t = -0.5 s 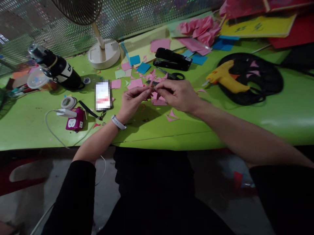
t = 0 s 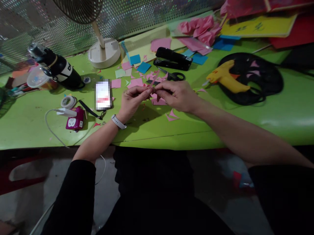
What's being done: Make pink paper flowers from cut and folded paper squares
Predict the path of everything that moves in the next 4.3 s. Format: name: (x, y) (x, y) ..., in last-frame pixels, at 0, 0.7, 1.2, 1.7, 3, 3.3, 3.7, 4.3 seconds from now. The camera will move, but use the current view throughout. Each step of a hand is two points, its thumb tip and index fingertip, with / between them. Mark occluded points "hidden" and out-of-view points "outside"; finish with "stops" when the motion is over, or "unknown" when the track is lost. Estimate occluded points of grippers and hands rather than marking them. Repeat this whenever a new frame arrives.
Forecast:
small rolled pink paper piece: (152, 87) (155, 87) (153, 88) (154, 88) (158, 91) (155, 90) stops

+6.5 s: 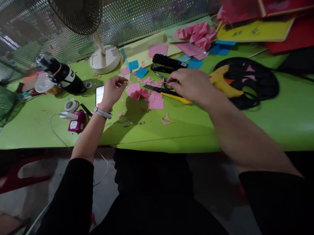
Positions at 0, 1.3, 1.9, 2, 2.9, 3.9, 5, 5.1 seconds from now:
pink folded paper flower: (139, 95) (140, 91) (141, 93) (141, 93) (141, 91) (143, 92) (147, 90) (148, 90)
yellow hot glue gun: (222, 81) (222, 81) (222, 81) (222, 81) (222, 81) (217, 76) (170, 72) (166, 72)
left hand: (125, 85)/(126, 82) (137, 98)/(137, 100) (137, 97)/(138, 98) (138, 96)/(139, 98) (140, 94)/(138, 99) (144, 96)/(140, 96) (142, 91)/(143, 91) (144, 91)/(144, 91)
right hand: (170, 83)/(166, 85) (221, 67)/(227, 67) (152, 109)/(151, 109) (151, 110)/(150, 110) (198, 81)/(198, 82) (211, 88)/(221, 81) unknown

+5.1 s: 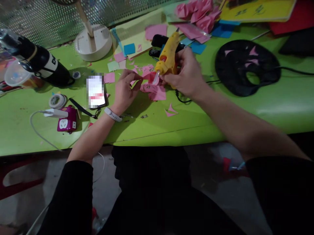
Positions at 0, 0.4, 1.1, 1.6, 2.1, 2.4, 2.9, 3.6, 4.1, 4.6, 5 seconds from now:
pink folded paper flower: (149, 78) (149, 78) (152, 79) (148, 75) (136, 74) stops
yellow hot glue gun: (168, 55) (168, 57) (168, 58) (180, 50) (165, 77) (165, 76) (164, 77) (163, 78) (161, 80) stops
left hand: (143, 80)/(142, 80) (144, 83)/(144, 83) (149, 87)/(146, 82) (146, 83)/(143, 82) (140, 81)/(135, 80) (139, 79)/(135, 79) (140, 80)/(135, 81) (139, 80)/(134, 81) stops
right hand: (160, 75)/(166, 64) (155, 81)/(171, 63) (154, 83)/(167, 65) (163, 70)/(175, 61) (159, 91)/(161, 83) (158, 91)/(162, 84) unknown

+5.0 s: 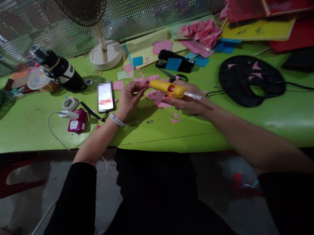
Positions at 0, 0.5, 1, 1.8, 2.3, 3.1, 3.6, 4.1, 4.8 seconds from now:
pink folded paper flower: (144, 84) (144, 83) (144, 83) (143, 84) (149, 81) (148, 82) (152, 80) (159, 84) (160, 87)
small rolled pink paper piece: hidden hidden hidden hidden hidden hidden (158, 104) (159, 96) (161, 95)
yellow hot glue gun: (168, 89) (167, 89) (167, 89) (167, 90) (197, 66) (230, 83) stops
left hand: (147, 90)/(143, 89) (147, 89)/(143, 89) (147, 89)/(143, 88) (146, 89)/(143, 89) (145, 89)/(141, 88) (145, 88)/(142, 88) (148, 88)/(146, 89) (156, 91)/(154, 92) (159, 98)/(157, 93)
right hand: (159, 102)/(166, 95) (158, 101)/(168, 95) (157, 102)/(169, 95) (159, 102)/(172, 95) (181, 84)/(197, 72) (181, 95)/(178, 96) (160, 106)/(159, 107) (161, 100)/(159, 99) (158, 99)/(164, 95)

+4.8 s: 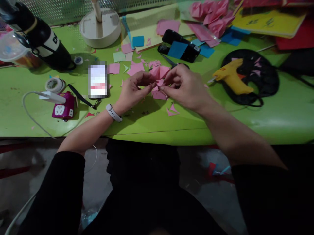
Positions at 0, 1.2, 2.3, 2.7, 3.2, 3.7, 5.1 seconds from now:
right hand: (155, 88)/(163, 83) (156, 87)/(156, 84) (160, 81)/(160, 81) (159, 82)/(161, 81) (158, 82)/(162, 83) (158, 81)/(162, 84) (167, 78)/(166, 72)

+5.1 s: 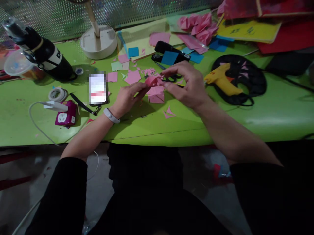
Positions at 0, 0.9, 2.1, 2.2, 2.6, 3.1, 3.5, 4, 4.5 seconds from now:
pink folded paper flower: (154, 82) (152, 82) outside outside outside hidden hidden hidden hidden
left hand: (148, 92)/(150, 89) (147, 86)/(147, 88) (140, 83)/(139, 88) (140, 83)/(139, 89) (140, 85)/(139, 91) (138, 81)/(137, 87) (131, 74)/(133, 75) (128, 73)/(127, 66) (144, 92)/(147, 91)
right hand: (161, 84)/(160, 79) (154, 87)/(155, 81) outside/(239, 6) outside (202, 3)/(197, 9) (156, 82)/(156, 82) (159, 83)/(162, 85) (148, 87)/(150, 86) (130, 71)/(130, 72)

